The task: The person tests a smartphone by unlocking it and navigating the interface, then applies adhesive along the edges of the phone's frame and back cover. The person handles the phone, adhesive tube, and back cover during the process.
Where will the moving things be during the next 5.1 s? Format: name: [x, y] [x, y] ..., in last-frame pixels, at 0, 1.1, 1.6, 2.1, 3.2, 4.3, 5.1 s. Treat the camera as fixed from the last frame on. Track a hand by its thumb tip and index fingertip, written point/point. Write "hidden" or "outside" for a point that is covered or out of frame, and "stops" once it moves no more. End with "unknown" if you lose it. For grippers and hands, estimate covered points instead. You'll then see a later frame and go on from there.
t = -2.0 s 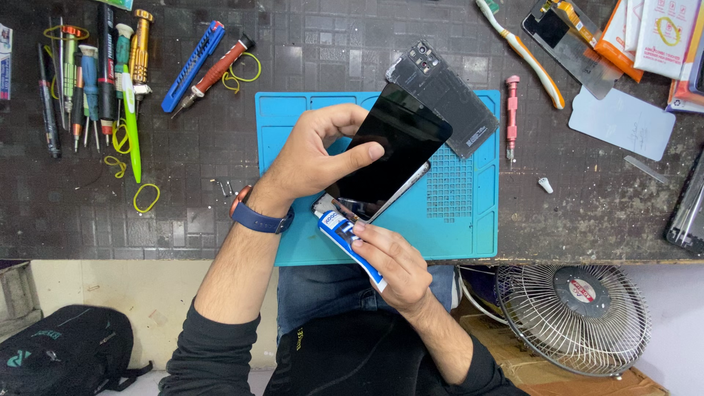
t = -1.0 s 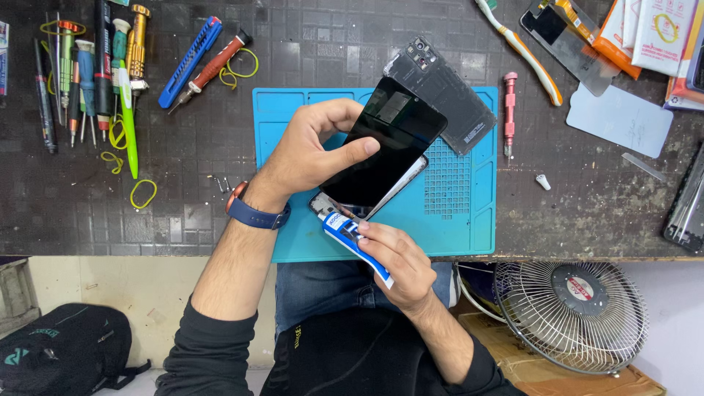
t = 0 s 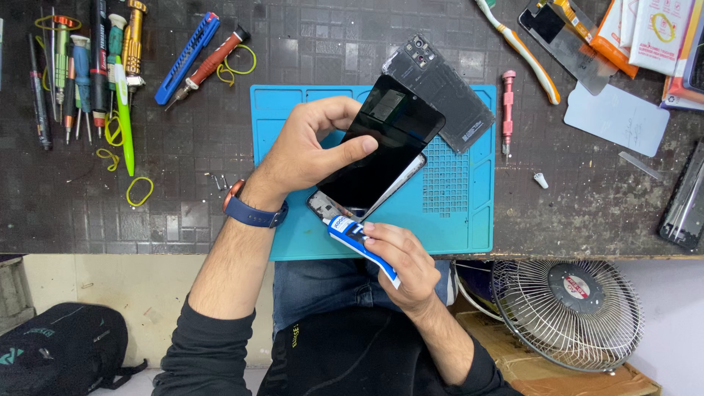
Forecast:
blue and white adhesive tube: [363, 245] [371, 246] [374, 247] [377, 247] [384, 249] [388, 250] [390, 250]
right hand: [368, 245]/[370, 239] [382, 242]/[376, 241] [388, 240]/[382, 241] [390, 241]/[385, 241] [401, 240]/[392, 242] [406, 239]/[397, 241] [410, 238]/[399, 241]

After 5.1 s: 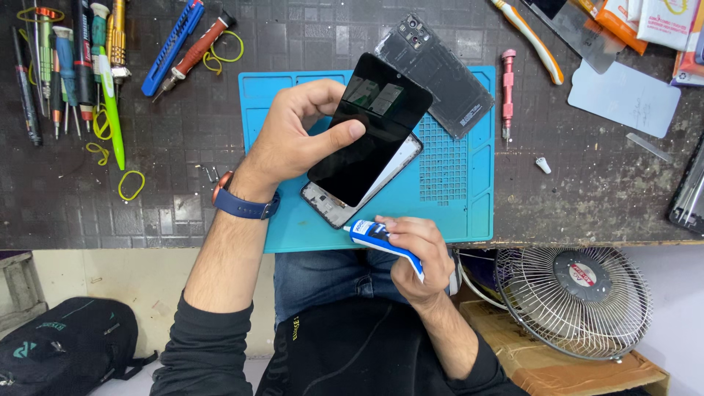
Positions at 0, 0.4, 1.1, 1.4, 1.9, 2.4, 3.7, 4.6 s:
black phone screen: [370, 130] [368, 132] [367, 155] [366, 162] [365, 167] [364, 163] [357, 167] [358, 167]
blue and white adhesive tube: [386, 242] [421, 241] [499, 176] [497, 165] stops
left hand: [360, 130]/[363, 114] [358, 132]/[361, 114] [362, 150]/[372, 119] [366, 158]/[378, 124] [365, 166]/[377, 132] [352, 116]/[350, 77] [335, 232]/[292, 195] [334, 229]/[293, 200]
right hand: [406, 229]/[395, 232] [445, 233]/[450, 232] [516, 166]/[525, 155] [521, 164]/[578, 149] [396, 170]/[426, 126] [398, 152]/[416, 117] [387, 154]/[405, 120] [385, 155]/[403, 124]

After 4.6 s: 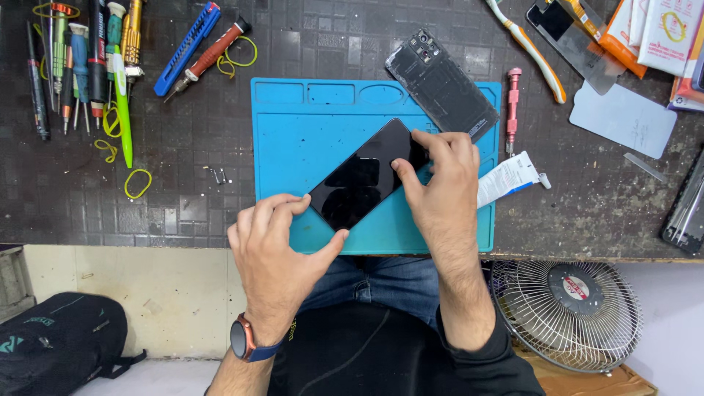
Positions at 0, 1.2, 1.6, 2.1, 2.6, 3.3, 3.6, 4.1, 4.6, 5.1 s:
black phone screen: [368, 175] [374, 174] [374, 173] [378, 175] [396, 190] hidden hidden hidden hidden hidden
phone body with exposed battery: [368, 176] [375, 174] [376, 173] [380, 174] [397, 186] [403, 195] [401, 194] [386, 183] [370, 184] [371, 187]
left hand: [342, 235]/[304, 205] [376, 214]/[337, 159] [376, 216]/[342, 162] [378, 212]/[345, 164] [386, 207]/[380, 183] [397, 209]/[388, 196] [393, 205]/[386, 193] [379, 202]/[384, 185] [345, 215]/[360, 199] [345, 222]/[366, 201]
right hand: [395, 165]/[414, 136] [401, 163]/[421, 136] [403, 166]/[424, 138] [406, 168]/[428, 140] [422, 176]/[433, 139] [427, 181]/[430, 166] [425, 180]/[429, 165] [425, 188]/[432, 180] [397, 216]/[403, 210] [441, 194]/[453, 175]

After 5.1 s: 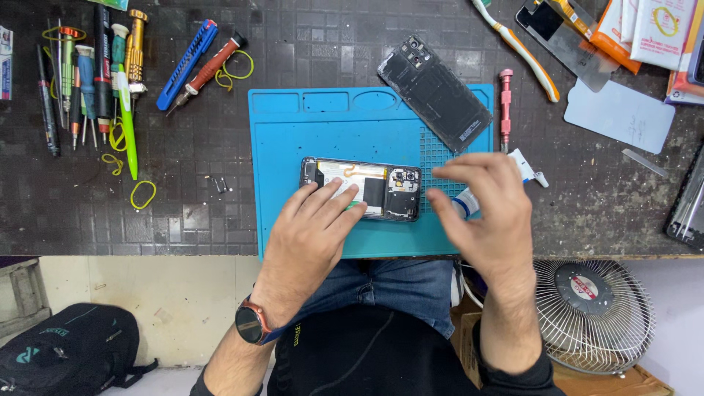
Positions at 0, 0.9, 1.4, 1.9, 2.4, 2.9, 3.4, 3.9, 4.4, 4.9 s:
blue and white adhesive tube: [492, 183] [492, 183] [492, 183] [492, 183] [500, 173] [473, 170] [566, 185] [486, 234] [438, 251] [393, 244]
black phone back cover: [435, 93] [439, 85] [361, 204] [375, 224] [379, 224] [379, 225] [378, 223] [377, 223] [379, 225] [380, 229]
left hand: [340, 225]/[359, 204] [358, 219]/[358, 198] [381, 229]/[394, 162] [327, 179]/[414, 199] [358, 175]/[420, 213] [357, 178]/[416, 202] [359, 177]/[414, 195] [359, 179]/[412, 193] [360, 180]/[411, 203] [368, 183]/[411, 194]
right hand: [432, 195]/[442, 175] [466, 117]/[485, 110] [397, 240]/[394, 204] [457, 204]/[484, 168] [466, 217]/[508, 171] [457, 209]/[483, 173] [559, 240]/[532, 205] [523, 255]/[459, 222] [470, 263]/[424, 242] [420, 262]/[392, 242]

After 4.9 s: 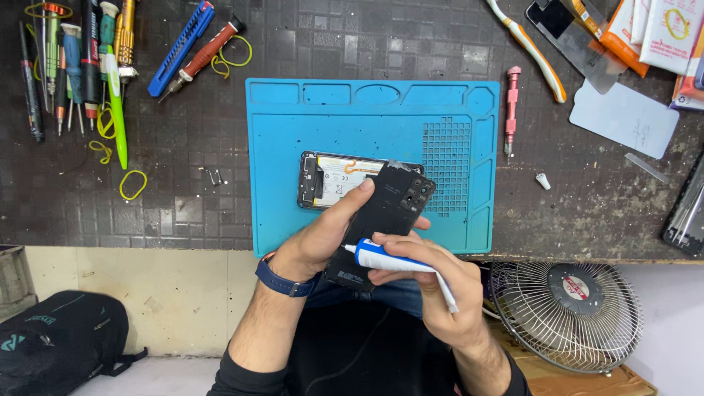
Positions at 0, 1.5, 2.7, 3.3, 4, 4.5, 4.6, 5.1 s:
blue and white adhesive tube: [403, 262] [394, 278] [428, 264] [395, 287] [371, 297] [367, 304] [357, 312] [348, 319]
left hand: [369, 180]/[413, 193] [370, 194]/[411, 215] [374, 198]/[405, 242] [376, 202]/[414, 226] [375, 196]/[415, 231] [375, 194]/[417, 232] [375, 193]/[418, 237] [373, 193]/[418, 238]
right hand: [420, 265]/[392, 242] [396, 268]/[392, 257] [426, 265]/[428, 252] [395, 288]/[392, 273] [370, 304]/[370, 287] [363, 320]/[362, 295] [358, 316]/[360, 296] [348, 318]/[349, 304]

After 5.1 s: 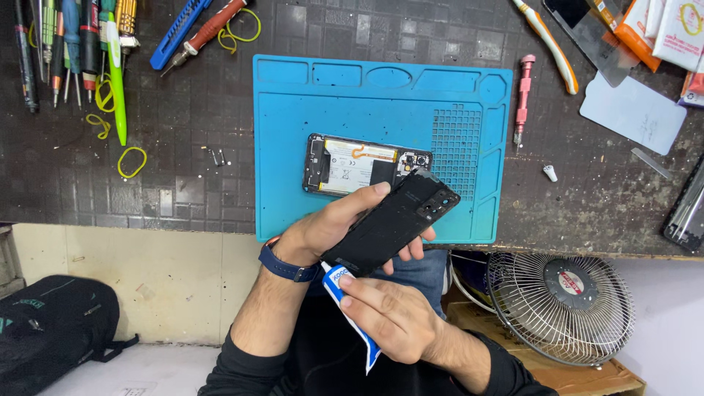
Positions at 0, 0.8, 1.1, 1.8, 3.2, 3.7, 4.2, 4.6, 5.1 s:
blue and white adhesive tube: [352, 309] [419, 315] [400, 294] [408, 289] [443, 291] [440, 297] [453, 291] [458, 293] [461, 307]
black phone back cover: [392, 224] [348, 165] [347, 145] [331, 147] [328, 164] [329, 163] [333, 163] [340, 162] [384, 181]
left hand: [382, 181]/[425, 229] [298, 134]/[394, 136] [272, 130]/[384, 110] [256, 149]/[364, 115] [243, 171]/[363, 136] [243, 167]/[365, 135] [247, 169]/[370, 139] [254, 166]/[379, 138] [365, 114]/[429, 170]
right hand: [352, 308]/[355, 293] [418, 304]/[430, 304] [405, 285]/[408, 281] [411, 284]/[415, 274] [456, 283]/[461, 276] [454, 288]/[458, 281] [464, 289]/[474, 276] [470, 287]/[474, 277] [478, 317]/[474, 291]

